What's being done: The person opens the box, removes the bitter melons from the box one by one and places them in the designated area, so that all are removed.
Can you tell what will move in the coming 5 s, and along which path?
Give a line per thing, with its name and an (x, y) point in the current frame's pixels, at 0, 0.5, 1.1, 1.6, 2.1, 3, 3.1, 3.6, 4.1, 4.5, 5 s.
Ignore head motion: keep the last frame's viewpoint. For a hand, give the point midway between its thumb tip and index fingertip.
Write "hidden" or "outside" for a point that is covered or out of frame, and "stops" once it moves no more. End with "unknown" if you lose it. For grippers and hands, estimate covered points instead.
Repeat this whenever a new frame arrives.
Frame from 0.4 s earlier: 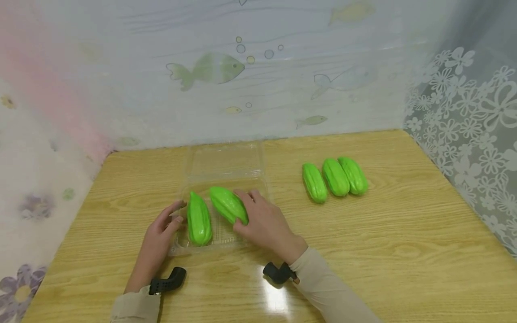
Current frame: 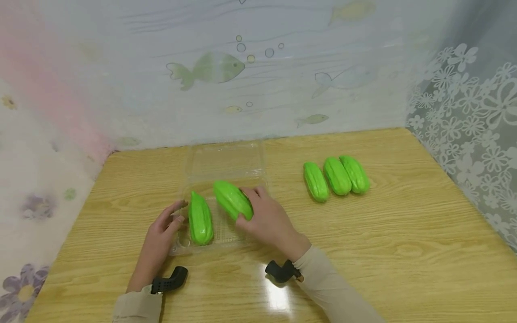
green bitter melon: (233, 201) (245, 188) (261, 176) (274, 170) (289, 163) (322, 167) (325, 166) (344, 160) (358, 161) (362, 154) (372, 148)
left hand: (181, 208) (181, 208) (181, 208) (182, 208) (182, 209) (185, 230) (185, 229) (184, 229) (185, 228) (183, 218) (183, 201)
right hand: (238, 202) (248, 189) (264, 178) (276, 172) (292, 165) (324, 167) (328, 167) (346, 162) (362, 163) (367, 159) (378, 154)

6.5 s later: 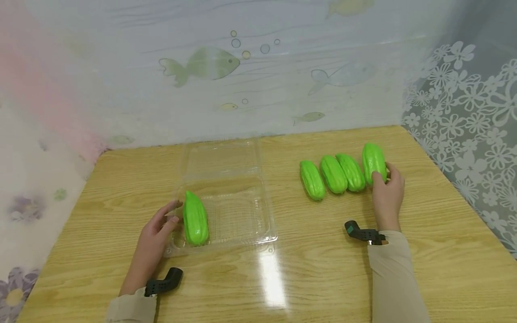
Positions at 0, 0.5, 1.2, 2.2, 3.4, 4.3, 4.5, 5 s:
green bitter melon: (374, 164) (371, 167) (369, 171) (374, 175) stops
left hand: (175, 209) (176, 209) (175, 212) (179, 230) (178, 222) (177, 221) (177, 224) (177, 229)
right hand: (380, 167) (378, 169) (376, 170) (396, 167) (359, 158) (311, 169) (302, 174) (276, 193)

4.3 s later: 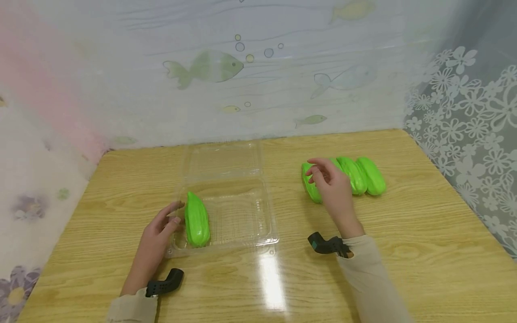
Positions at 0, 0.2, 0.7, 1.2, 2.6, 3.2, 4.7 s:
green bitter melon with pointed tip: (197, 221) (197, 221) (197, 221) (197, 221) (192, 210) (191, 201) (189, 186)
left hand: (177, 209) (177, 212) (177, 217) (177, 217) (177, 202) (177, 199) (177, 187)
right hand: (307, 165) (298, 170) (272, 186) (242, 209) (191, 219) (187, 223) (183, 208)

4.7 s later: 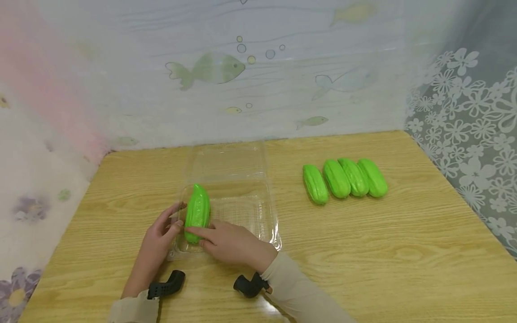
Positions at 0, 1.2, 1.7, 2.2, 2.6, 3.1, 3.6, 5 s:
green bitter melon with pointed tip: (197, 214) (201, 209) (200, 198) (201, 191) (208, 194) (221, 192) (252, 186) (303, 187)
right hand: (190, 235) (189, 231) (190, 221) (194, 217) (202, 215) (215, 211) (245, 203) (296, 200)

